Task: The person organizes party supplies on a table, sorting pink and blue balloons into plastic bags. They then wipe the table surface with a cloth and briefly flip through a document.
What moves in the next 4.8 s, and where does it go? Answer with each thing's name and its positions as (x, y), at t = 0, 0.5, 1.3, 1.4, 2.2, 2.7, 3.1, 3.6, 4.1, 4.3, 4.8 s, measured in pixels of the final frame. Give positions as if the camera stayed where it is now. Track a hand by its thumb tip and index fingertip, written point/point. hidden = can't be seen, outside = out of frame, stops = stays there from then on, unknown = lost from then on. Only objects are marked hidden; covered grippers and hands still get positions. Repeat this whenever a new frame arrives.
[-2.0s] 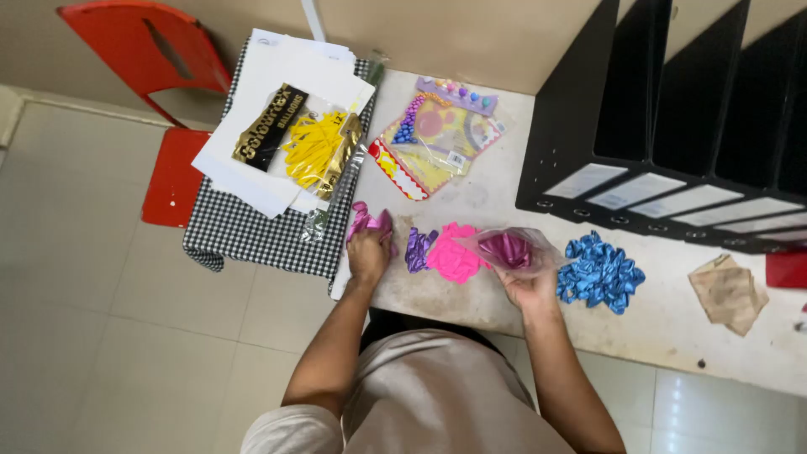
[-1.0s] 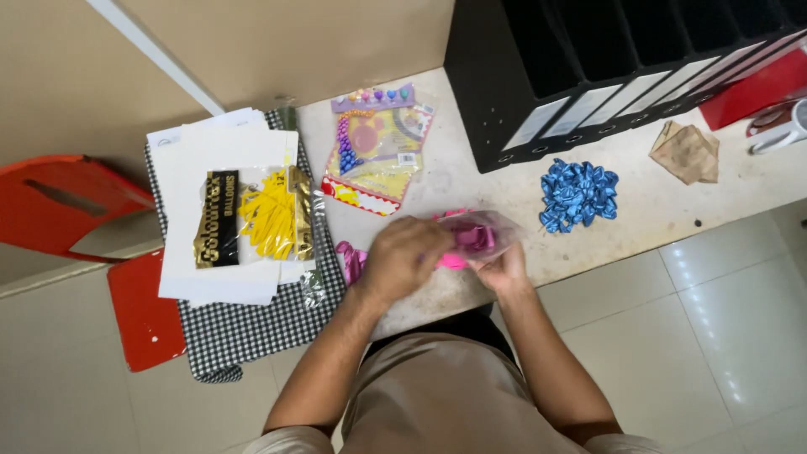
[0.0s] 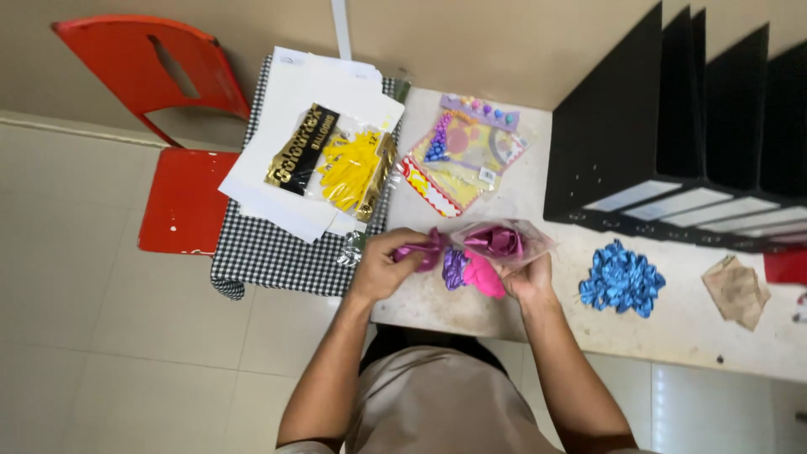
clear zip bag: (502, 242) (529, 255) (557, 274) (554, 271) (558, 273) (562, 278) (534, 272) (543, 285) (518, 270) stops
metallic magenta balloons: (421, 251) (606, 279) hidden hidden hidden hidden hidden hidden hidden hidden hidden
metallic purple balloons: (456, 265) (442, 262) (424, 258) (417, 258) (633, 286) hidden hidden hidden hidden hidden hidden
metallic purple balloons: (450, 271) (450, 271) (450, 271) (450, 271) (450, 271) (450, 271) (428, 268) (432, 266) (476, 229) (523, 257) hidden
left hand: (420, 255)/(427, 239) (524, 275)/(532, 260) (418, 267)/(411, 263) (411, 265)/(401, 261) (590, 288)/(598, 277) (571, 257)/(580, 245) (431, 272)/(411, 254) (425, 258)/(425, 255) (473, 234)/(478, 224) (506, 262)/(516, 256) (511, 229)/(526, 196)
right hand: (527, 226)/(501, 221) (537, 241)/(517, 235) (584, 260)/(564, 255) (580, 258)/(561, 252) (580, 263)/(558, 255) (593, 274)/(573, 265) (561, 266)/(543, 258) (570, 275)/(551, 267) (548, 263)/(525, 249) (547, 265)/(523, 250) (550, 267)/(531, 253)

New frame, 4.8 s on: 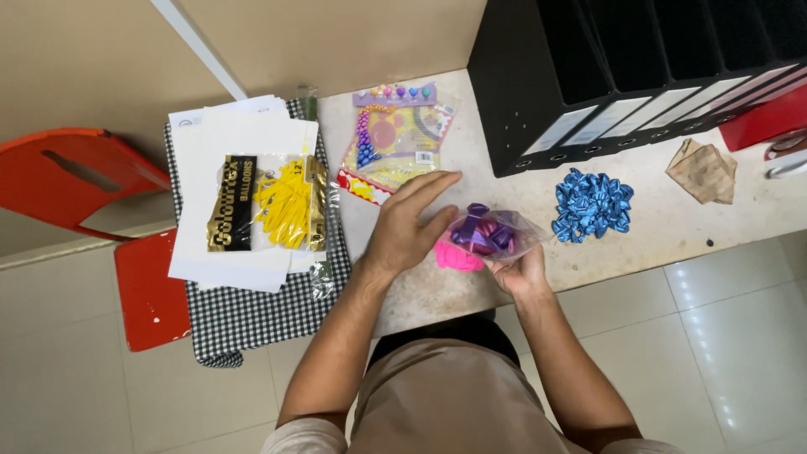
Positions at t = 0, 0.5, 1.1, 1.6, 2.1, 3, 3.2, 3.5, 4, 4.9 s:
clear zip bag: (493, 233) (527, 226) (534, 176) (499, 163) (493, 157) (591, 141) (586, 172) (538, 198) (461, 188) (423, 168)
left hand: (455, 211)/(456, 174) (511, 243)/(516, 235) (497, 185)/(496, 181) (450, 184)/(448, 176) (444, 191)/(441, 184) (536, 199)/(495, 154) (524, 204)/(526, 195) (493, 227)/(495, 226) (345, 216)/(341, 204) (244, 225)/(237, 225)
right hand: (519, 220)/(496, 212) (535, 213)/(514, 210) (546, 197)/(510, 224) (546, 203)/(532, 189) (550, 170)/(546, 164) (671, 149)/(650, 144) (651, 155)/(638, 150) (573, 182)/(573, 177) (510, 177)/(508, 173) (476, 171)/(472, 169)

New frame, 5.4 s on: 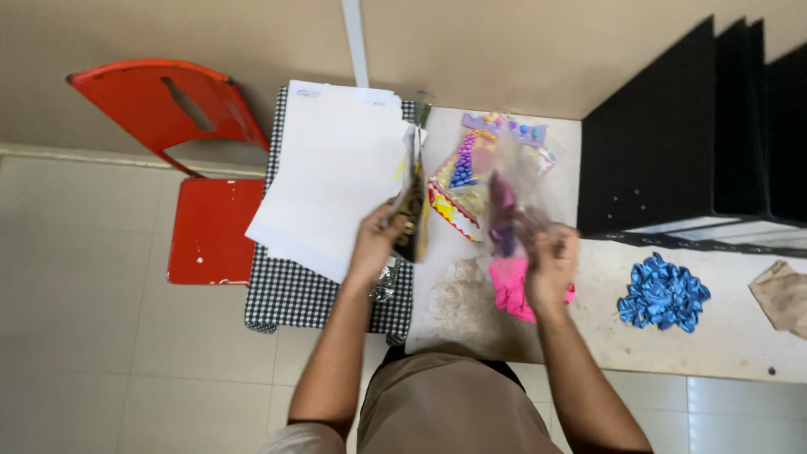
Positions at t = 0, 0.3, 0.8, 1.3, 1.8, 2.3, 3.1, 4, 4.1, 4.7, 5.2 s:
clear zip bag: (513, 195) (491, 192) (572, 174) (606, 163) (626, 158) (605, 149) (580, 138) (589, 144) stops
gold packet of yellow balloons: (411, 195) (482, 200) (568, 161) (570, 178) (589, 163) (555, 105) (520, 157) (530, 159) stops
clear bag with purple balloon print: (498, 154) (498, 154) (498, 154) (498, 154) (474, 186) (427, 209) (439, 204) (463, 230) (465, 242) (554, 327) (751, 324)
yellow balloon packets with red border: (469, 195) (469, 195) (469, 195) (469, 195) (464, 204) (422, 230) (429, 230) (430, 239) (416, 228) (425, 234) (425, 234)
left hand: (404, 218)/(407, 204) (500, 249)/(474, 201) (535, 211)/(537, 182) (454, 147)/(427, 142) (430, 204)/(417, 192) (396, 248)/(374, 240) (413, 240)/(383, 224) (433, 269)/(403, 234) (419, 266)/(410, 248) (504, 312)/(510, 285) (660, 335)/(661, 330)
right hand: (543, 234)/(548, 233) (486, 258)/(483, 249) (535, 260)/(563, 203) (566, 220)/(559, 236) (586, 218)/(577, 228) (564, 139)/(563, 153) (554, 176)/(558, 179) (496, 241)/(485, 233) (507, 248)/(496, 242) (540, 300)/(551, 303) (766, 381)/(723, 354)

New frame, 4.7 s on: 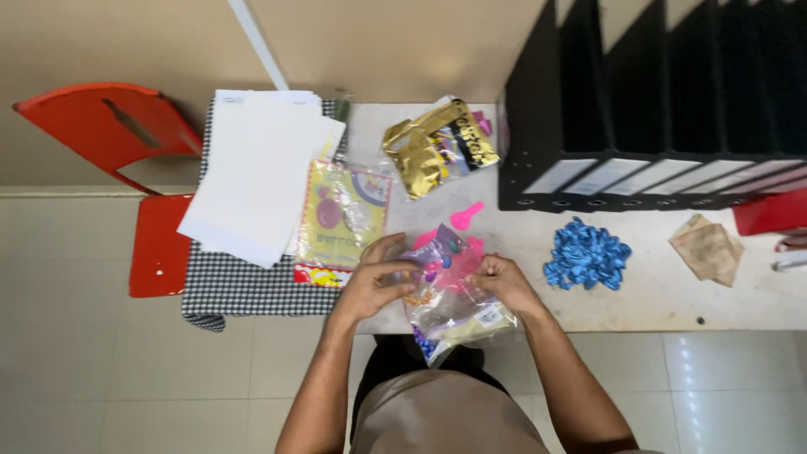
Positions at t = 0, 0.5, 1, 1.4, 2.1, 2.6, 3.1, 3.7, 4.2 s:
clear bag with purple balloon print: (454, 296) (643, 278) (580, 325) (505, 337) (466, 292) (452, 283) (437, 291) (496, 289) (539, 302)
left hand: (412, 288)/(416, 262) (564, 297)/(566, 292) (575, 315)/(564, 275) (527, 304)/(524, 281) (499, 300)/(506, 288) (490, 305)/(494, 255) (443, 252)/(469, 261) (511, 274)/(509, 248) (572, 311)/(560, 281)
right hand: (469, 278)/(479, 280) (675, 332)/(637, 312) (591, 329)/(587, 300) (550, 292)/(529, 279) (511, 257)/(501, 256) (519, 259)/(494, 254) (497, 265)/(488, 261) (530, 252)/(513, 248) (584, 262)/(530, 265)

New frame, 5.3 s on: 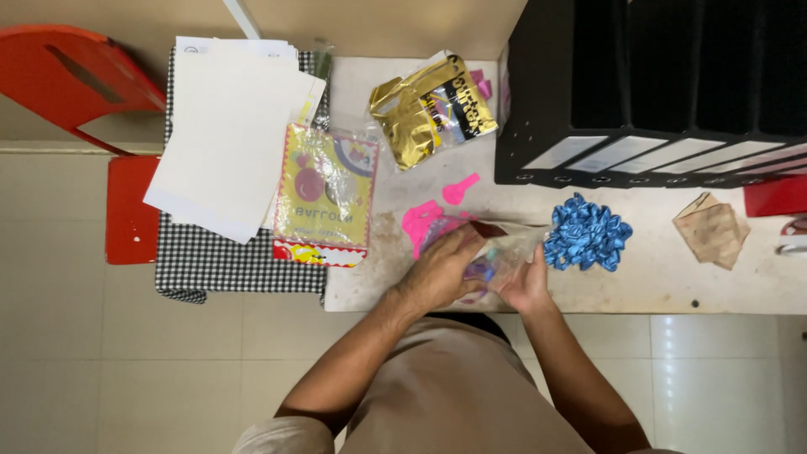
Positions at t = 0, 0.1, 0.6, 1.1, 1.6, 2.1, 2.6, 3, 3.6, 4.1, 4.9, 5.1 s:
clear bag with purple balloon print: (489, 259) (482, 263) (493, 268) (546, 243) (554, 243) (521, 238) (544, 244) (558, 251) (522, 232) (553, 243) (570, 289) (546, 269)
bright pink balloons: (426, 226) (426, 226) (426, 226) (454, 241) (453, 245) (512, 247) hidden hidden hidden hidden hidden hidden
bright pink balloons: hidden hidden hidden hidden hidden hidden (453, 245) (444, 241) (468, 220) hidden hidden hidden
bright pink balloons: hidden hidden hidden hidden hidden hidden hidden hidden hidden (485, 247) (466, 234) (449, 223)
left hand: (485, 281)/(483, 234) (479, 293)/(486, 238) (480, 290)/(500, 252) (446, 248)/(447, 221) (444, 231)/(444, 220) (515, 251)/(515, 235) (446, 234)/(444, 228) (441, 244)/(440, 233) (459, 226)/(461, 214) (477, 216)/(485, 201) (463, 229)/(463, 223) (440, 218)/(443, 214)
right hand: (543, 240)/(496, 238) (547, 241)/(494, 238) (531, 257)/(496, 249) (585, 264)/(543, 244) (599, 247)/(555, 236) (558, 229)/(519, 240) (576, 236)/(537, 233) (589, 241)/(560, 244) (562, 227)/(526, 229) (575, 240)/(534, 229) (591, 299)/(550, 271) (574, 278)/(530, 255)

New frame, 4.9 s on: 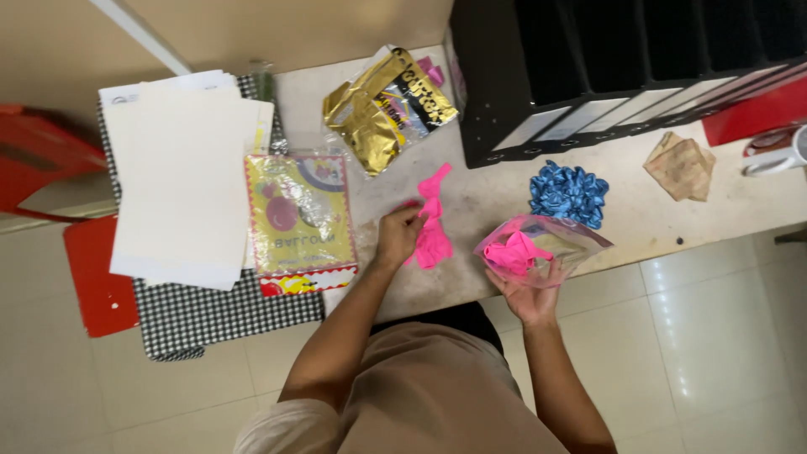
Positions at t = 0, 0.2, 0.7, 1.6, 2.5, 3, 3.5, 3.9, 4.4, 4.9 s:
clear bag with purple balloon print: (540, 250) (514, 236) (460, 208) (526, 187) (502, 196) (525, 202) (512, 218) (496, 227) (482, 229) (508, 231)
bright pink balloons: (430, 221) (411, 215) (405, 236) hidden hidden hidden hidden hidden hidden hidden
bright pink balloons: hidden hidden hidden (407, 223) (527, 211) hidden hidden hidden hidden hidden
bright pink balloons: hidden hidden hidden hidden (432, 236) (432, 236) (412, 232) (398, 213) (448, 263) hidden
left hand: (426, 217)/(425, 210) (401, 212)/(403, 207) (407, 238)/(396, 214) (398, 233)/(396, 225) (522, 212)/(529, 185) (394, 215)/(388, 218) (388, 237)/(389, 226) (395, 218)/(394, 196) (446, 251)/(469, 217) (393, 233)/(386, 200)
right hand: (561, 255)/(518, 238) (541, 239)/(495, 227) (474, 211)/(438, 208) (549, 188)/(496, 195) (519, 191)/(479, 199) (550, 195)/(502, 196) (539, 213)/(492, 205) (522, 224)/(479, 215) (494, 229)/(457, 222) (524, 236)/(472, 228)

